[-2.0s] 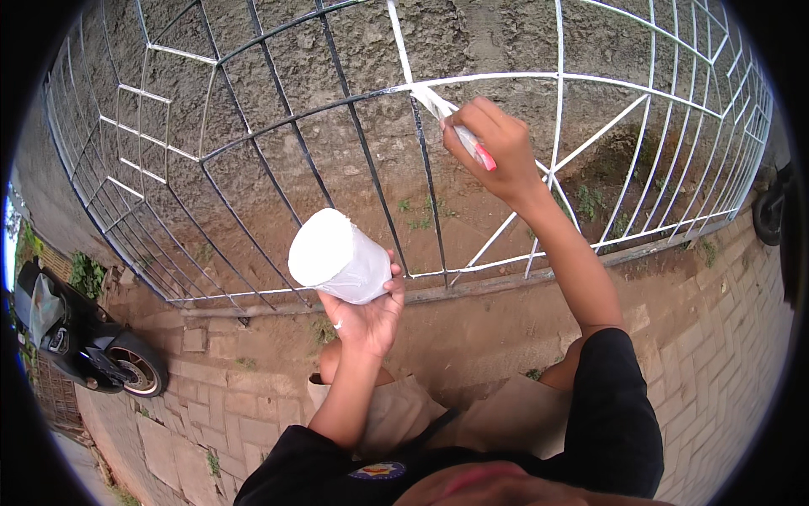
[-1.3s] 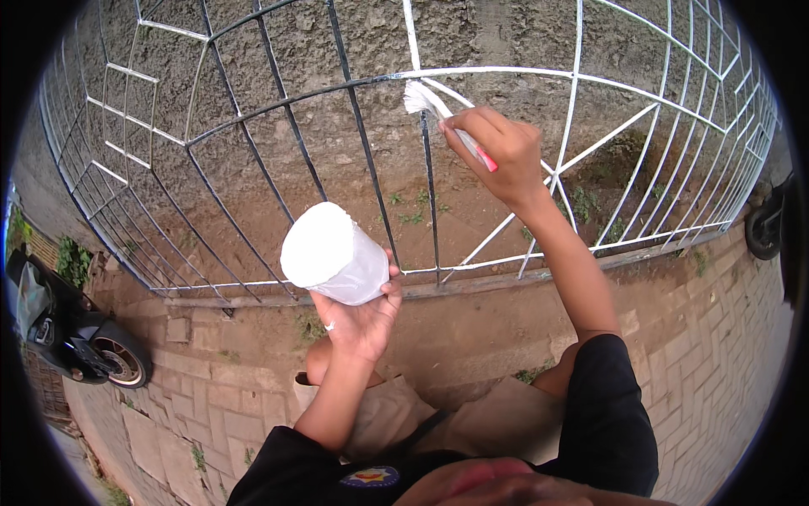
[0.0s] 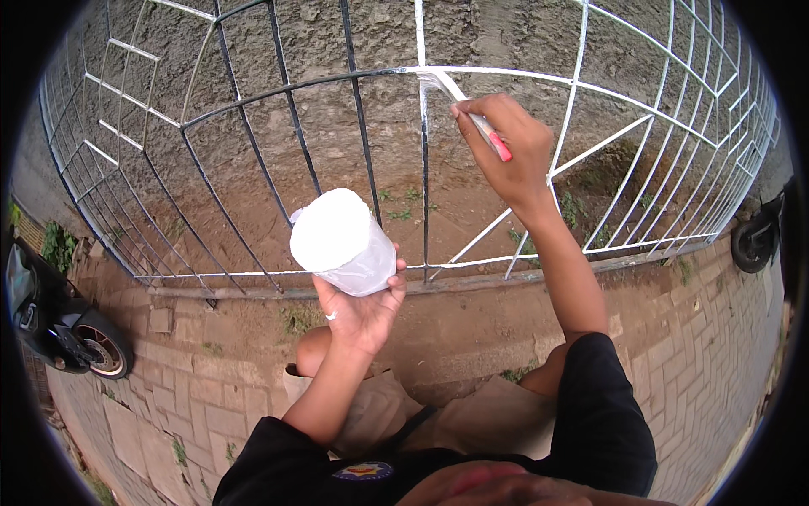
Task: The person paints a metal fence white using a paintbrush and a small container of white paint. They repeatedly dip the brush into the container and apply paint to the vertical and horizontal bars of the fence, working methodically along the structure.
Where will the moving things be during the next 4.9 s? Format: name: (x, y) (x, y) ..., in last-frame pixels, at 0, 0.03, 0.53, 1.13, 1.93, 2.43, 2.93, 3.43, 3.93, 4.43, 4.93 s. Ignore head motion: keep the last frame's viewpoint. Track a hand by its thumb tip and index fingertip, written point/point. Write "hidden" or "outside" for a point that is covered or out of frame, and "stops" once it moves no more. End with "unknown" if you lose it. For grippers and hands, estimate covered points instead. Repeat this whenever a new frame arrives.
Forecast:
paintbrush with red-tipped handle: (470, 111) (468, 111) (480, 102) (435, 176) (438, 171) (410, 196) (418, 189) (463, 137) (458, 126) (453, 133) (443, 146)
small plastic container of white paint: (343, 243) (343, 244) (336, 244) (329, 245) (326, 244) (320, 244) (321, 245) (334, 247) stops
left hand: (317, 255)/(364, 233) (317, 254)/(365, 233) (307, 255)/(360, 233) (299, 258)/(354, 234) (300, 256)/(356, 234) (295, 256)/(350, 232) (296, 255)/(351, 231) (308, 259)/(363, 238) stops
right hand: (457, 122)/(462, 117) (459, 118)/(464, 114) (476, 102)/(483, 99) (434, 182)/(441, 177) (432, 180)/(441, 176) (407, 207)/(420, 199) (415, 196)/(427, 193) (450, 140)/(462, 139) (451, 135)/(461, 132) (445, 136)/(456, 135) (447, 141)/(454, 135)

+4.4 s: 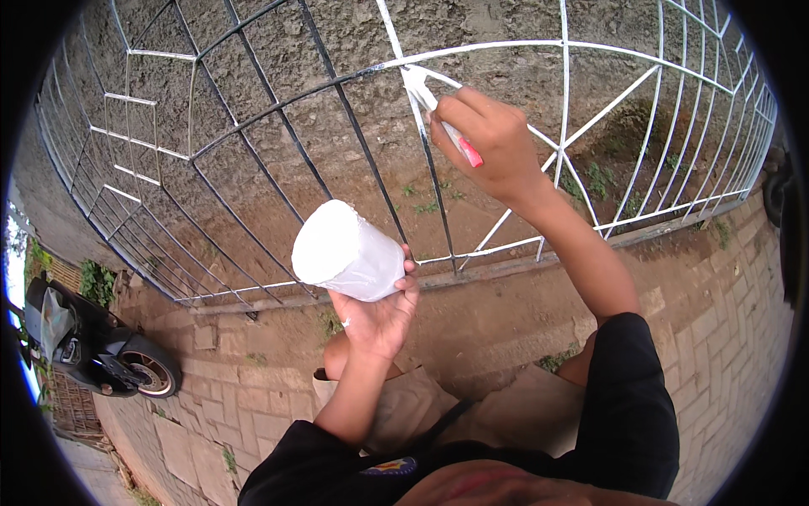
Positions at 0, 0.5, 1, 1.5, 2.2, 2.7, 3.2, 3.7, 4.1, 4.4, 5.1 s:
paintbrush with red-tipped handle: (444, 119) (435, 134) (440, 167) (456, 115) (459, 107) (437, 139) (458, 110) (483, 68) (465, 164) (478, 123) (448, 111)
small plastic container of white paint: (346, 252) (349, 251) (352, 251) (357, 250) (351, 251) (358, 249) stops
right hand: (436, 124)/(446, 120) (438, 128)/(443, 121) (442, 176)/(438, 165) (449, 117)/(458, 109) (455, 113)/(460, 107) (437, 148)/(443, 141) (452, 112)/(459, 109) (476, 75)/(486, 71) (463, 149)/(468, 140) (475, 127)/(483, 117) (445, 120)/(452, 112)

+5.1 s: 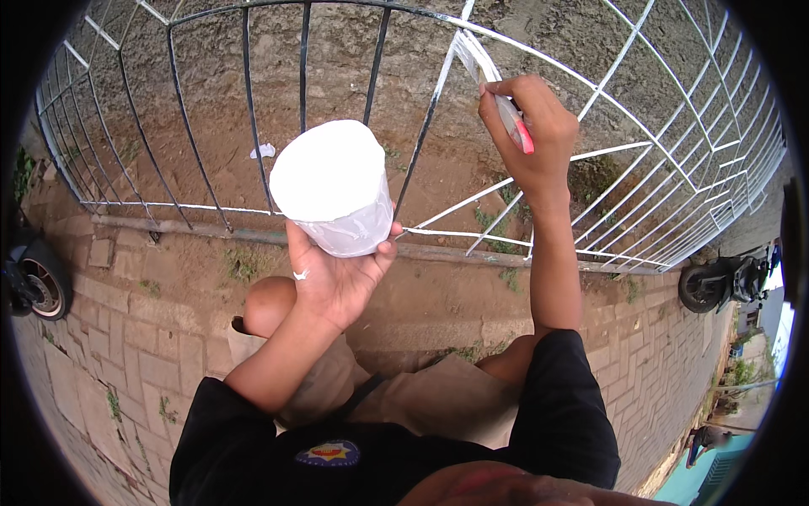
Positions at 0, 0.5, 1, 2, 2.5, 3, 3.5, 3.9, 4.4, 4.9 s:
paintbrush with red-tipped handle: (496, 91) (496, 101) (483, 91) (488, 93) (498, 109) (495, 124) (511, 159) (504, 174) (465, 148) (446, 165)
small plastic container of white paint: (332, 187) (334, 188) (334, 188) (336, 187) (330, 187) (325, 184) (312, 181) (336, 198) (351, 198) (339, 194)
left hand: (287, 197)/(365, 181) (292, 198)/(364, 184) (294, 196)/(363, 184) (288, 197)/(367, 185) (284, 199)/(360, 184) (279, 195)/(352, 179) (276, 191)/(338, 175) (299, 198)/(357, 192) (321, 197)/(376, 196) (303, 195)/(363, 188)
right hand: (488, 96)/(499, 94) (490, 98)/(500, 97) (476, 96)/(485, 100) (484, 97)/(491, 98) (494, 109)/(500, 102) (496, 126)/(499, 118) (510, 162)/(516, 164) (506, 174)/(519, 170) (470, 150)/(482, 149) (448, 171)/(459, 168)

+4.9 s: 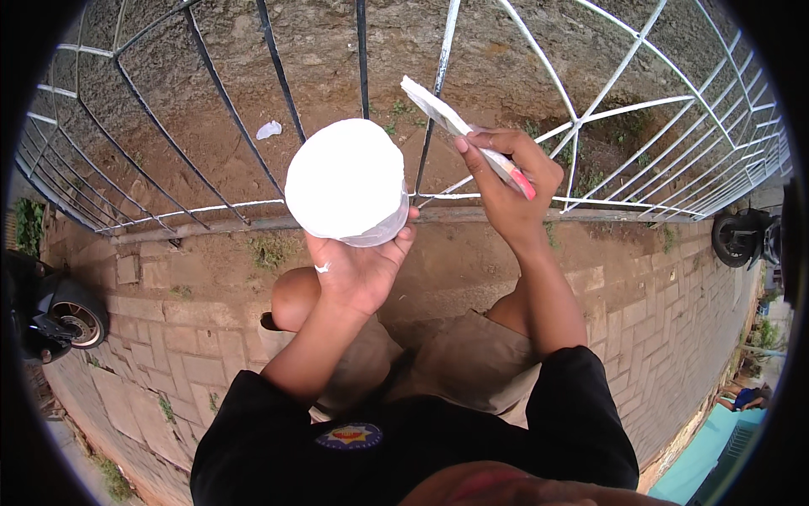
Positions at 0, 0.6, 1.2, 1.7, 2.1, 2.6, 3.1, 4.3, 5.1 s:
paintbrush with red-tipped handle: (469, 137) (550, 263) (521, 272) (545, 224) (546, 221) (566, 233) (564, 179) (550, 141) (546, 127)
small plastic container of white paint: (348, 182) (473, 246) (485, 260) (467, 225) (457, 215) (443, 202) (427, 192) (393, 185) (385, 183)
left hand: (305, 191)/(374, 169) (416, 225)/(455, 217) (443, 232)/(481, 232) (411, 211)/(450, 200) (400, 208)/(439, 195) (390, 204)/(428, 193) (361, 196)/(413, 181) (328, 193)/(388, 173) (320, 195)/(379, 173)
right hand: (472, 144)/(486, 139) (539, 277)/(566, 255) (519, 276)/(520, 257) (533, 226)/(553, 214) (554, 226)/(582, 215) (558, 240)/(592, 229) (578, 177)/(596, 182) (577, 150)/(588, 154) (572, 133)/(583, 140)

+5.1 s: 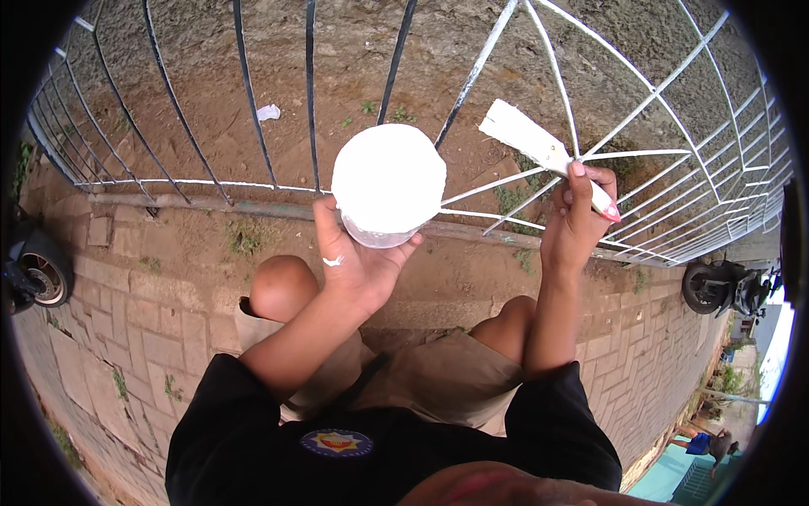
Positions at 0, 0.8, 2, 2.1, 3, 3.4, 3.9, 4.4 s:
paintbrush with red-tipped handle: (552, 157) (471, 181) (466, 179) (478, 163) (476, 142) (524, 67) (470, 133) (471, 153)
small plastic container of white paint: (388, 186) (344, 185) (269, 239) (272, 240) (266, 219) (237, 222) (223, 222) (174, 245)
left hand: (321, 187)/(382, 175) (293, 189)/(357, 173) (226, 223)/(273, 189) (231, 224)/(278, 191) (236, 213)/(287, 184) (214, 217)/(258, 185) (202, 220)/(251, 192) (176, 233)/(225, 198)
right hand: (577, 165)/(585, 174) (469, 188)/(479, 186) (475, 182)/(477, 180) (484, 171)/(488, 170) (495, 131)/(506, 135) (517, 54)/(550, 68) (471, 143)/(491, 157) (476, 183)/(477, 177)

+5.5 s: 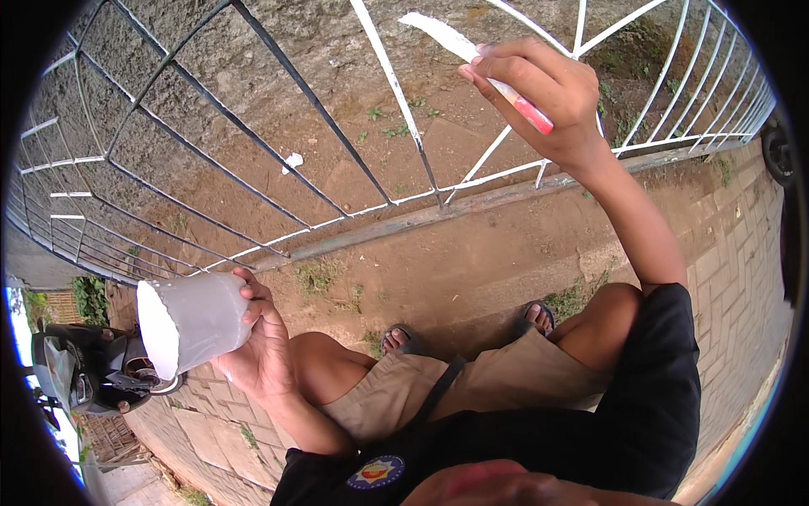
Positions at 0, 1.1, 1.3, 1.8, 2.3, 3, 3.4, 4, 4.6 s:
paintbrush with red-tipped handle: (483, 66) (456, 129) (444, 214) (450, 175) (456, 202) (458, 176) (452, 226) (472, 163) (464, 189)
small plastic container of white paint: (193, 324) (192, 329) (194, 323) (198, 321) (194, 324) (199, 320) (205, 313) stops
left hand: (194, 321)/(215, 274) (196, 321)/(219, 276) (196, 318)/(221, 273) (201, 313)/(226, 270) (203, 315)/(231, 271) (210, 308)/(238, 267) stops
right hand: (473, 87)/(479, 85) (458, 161)/(474, 160) (455, 217)/(451, 217) (458, 187)/(466, 183) (471, 203)/(461, 202) (469, 191)/(470, 185) (467, 225)/(463, 226) (469, 183)/(478, 181) (475, 203)/(471, 199)

